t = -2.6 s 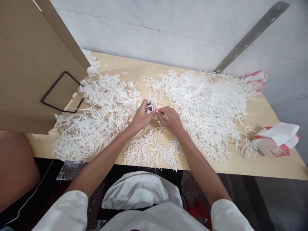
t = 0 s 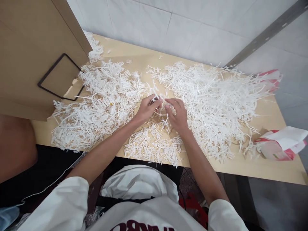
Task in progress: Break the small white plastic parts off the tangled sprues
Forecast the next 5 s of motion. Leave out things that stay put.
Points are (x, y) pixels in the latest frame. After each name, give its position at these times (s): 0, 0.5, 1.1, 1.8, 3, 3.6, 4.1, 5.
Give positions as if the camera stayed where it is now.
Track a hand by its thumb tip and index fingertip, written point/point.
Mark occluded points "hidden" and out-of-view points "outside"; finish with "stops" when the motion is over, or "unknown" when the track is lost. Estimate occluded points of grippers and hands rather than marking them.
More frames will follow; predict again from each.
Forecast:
white branched plastic sprue with small parts: (159, 101) (155, 101) (161, 102) (161, 102) (162, 113) (162, 113) (152, 98) (160, 110)
left hand: (162, 99)/(160, 104) (160, 98)/(156, 103) (160, 97)/(162, 102) (166, 105)/(164, 100) (164, 112)/(164, 109) (160, 111)/(160, 112) (157, 98)/(155, 103) (163, 111)/(162, 112)
right hand: (167, 107)/(165, 101) (162, 117)/(165, 124) (174, 105)/(171, 101) (168, 108)/(166, 102) (168, 107)/(169, 113) (167, 110)/(168, 113) (170, 106)/(168, 102) (165, 108)/(169, 115)

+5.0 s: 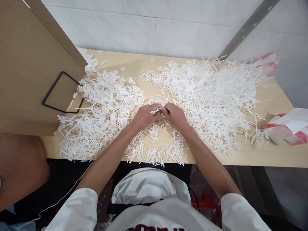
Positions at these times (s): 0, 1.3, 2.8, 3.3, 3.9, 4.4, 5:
white branched plastic sprue with small parts: (157, 110) (157, 110) (160, 111) (161, 112) (158, 109) (158, 111) (149, 103)
left hand: (160, 111)/(159, 112) (160, 110)/(158, 111) (163, 111)/(161, 110) (162, 111)/(160, 110) (161, 109)/(159, 108) (158, 110)/(158, 109) (157, 101)/(156, 102)
right hand: (161, 107)/(167, 114) (162, 108)/(162, 112) (165, 113)/(168, 116) (166, 113)/(169, 116) (162, 109)/(163, 114) (164, 109)/(167, 116) (168, 103)/(166, 98)

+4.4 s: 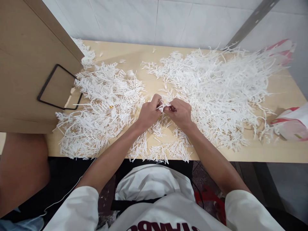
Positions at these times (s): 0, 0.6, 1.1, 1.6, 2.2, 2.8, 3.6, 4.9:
white branched plastic sprue with small parts: (162, 106) (152, 97) (158, 104) (151, 98) (154, 98) (153, 93) (160, 94) (149, 92)
left hand: (162, 105)/(161, 104) (161, 95)/(159, 96) (165, 103)/(162, 105) (158, 93)/(156, 97) (165, 97)/(161, 100) (163, 93)/(161, 92) (158, 91)/(159, 95) (151, 88)/(151, 89)
right hand: (168, 104)/(171, 111) (173, 97)/(170, 92) (165, 107)/(169, 113) (173, 102)/(171, 108) (164, 104)/(165, 108) (174, 96)/(171, 92) (178, 92)/(171, 88) (177, 98)/(180, 87)

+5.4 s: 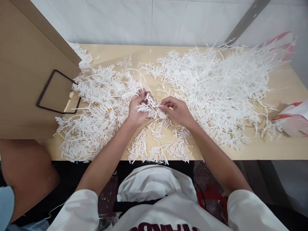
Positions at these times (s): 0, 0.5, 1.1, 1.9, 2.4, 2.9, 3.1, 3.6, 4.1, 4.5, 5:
white branched plastic sprue with small parts: (147, 100) (153, 101) (159, 99) (151, 96) (161, 98) (159, 100) (160, 100) (159, 100) (158, 100) (149, 98) (152, 99)
left hand: (147, 90)/(145, 93) (149, 90)/(153, 96) (165, 101)/(158, 108) (159, 99)/(156, 101) (163, 106)/(157, 107) (164, 99)/(161, 101) (164, 104)/(159, 107) (160, 104)/(157, 107) (163, 103)/(159, 109) (155, 96)/(154, 101) (159, 97)/(159, 96)
right hand: (160, 107)/(161, 106) (158, 108)/(162, 106) (164, 100)/(163, 96) (168, 101)/(167, 105) (165, 101)/(168, 107) (164, 100)/(163, 102) (163, 102)/(166, 107) (164, 101)/(166, 107) (163, 101)/(160, 102) stops

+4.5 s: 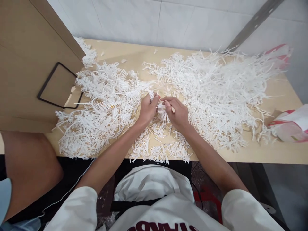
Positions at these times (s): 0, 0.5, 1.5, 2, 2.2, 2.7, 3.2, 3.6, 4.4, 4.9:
white branched plastic sprue with small parts: (154, 97) (157, 98) (158, 97) (157, 97) (156, 97) (154, 95) (165, 100) (162, 97) (161, 100) (161, 100)
left hand: (159, 95)/(158, 100) (164, 96)/(164, 96) (165, 96)/(163, 99) unknown
right hand: (168, 103)/(164, 104) (166, 102)/(163, 103) (165, 104)/(164, 105) (170, 106)/(166, 104) (165, 104)/(164, 104) (166, 104)/(164, 100) (172, 97)/(173, 99) (168, 101)/(169, 95) (168, 101)/(167, 102) (170, 102)/(169, 101)

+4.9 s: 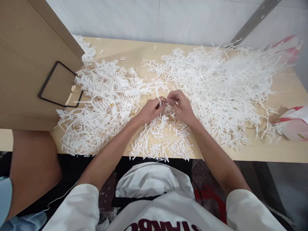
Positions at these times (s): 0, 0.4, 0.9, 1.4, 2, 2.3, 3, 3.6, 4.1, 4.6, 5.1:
left hand: (165, 105)/(167, 106) (169, 103)/(166, 105) (172, 107)/(169, 110) (167, 98)/(165, 102) (168, 98)/(165, 99) (171, 105)/(166, 101) (166, 104)/(165, 103) (165, 108)/(165, 107) (163, 100)/(161, 100) (165, 105)/(164, 104) (165, 102)/(163, 101)
right hand: (168, 100)/(168, 99) (172, 95)/(172, 97) (171, 98)/(170, 107) (170, 95)/(169, 100) (168, 99)/(168, 102) (168, 98)/(169, 104) (169, 98)/(172, 105) (167, 102)/(174, 109) (169, 98)/(170, 100) (166, 102)/(172, 109) (165, 102)/(169, 107)

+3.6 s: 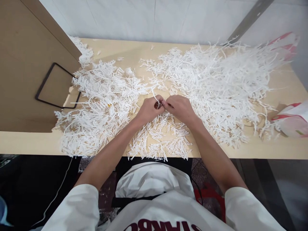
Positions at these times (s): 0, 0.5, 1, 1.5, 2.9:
left hand: (163, 107)/(163, 106) (160, 99)/(159, 99) (163, 104)/(162, 104) (162, 101)/(161, 100) (153, 90)/(159, 79)
right hand: (164, 101)/(171, 108) (166, 98)/(167, 99) (163, 101)/(169, 108) (163, 101)/(167, 106) (163, 99)/(164, 88)

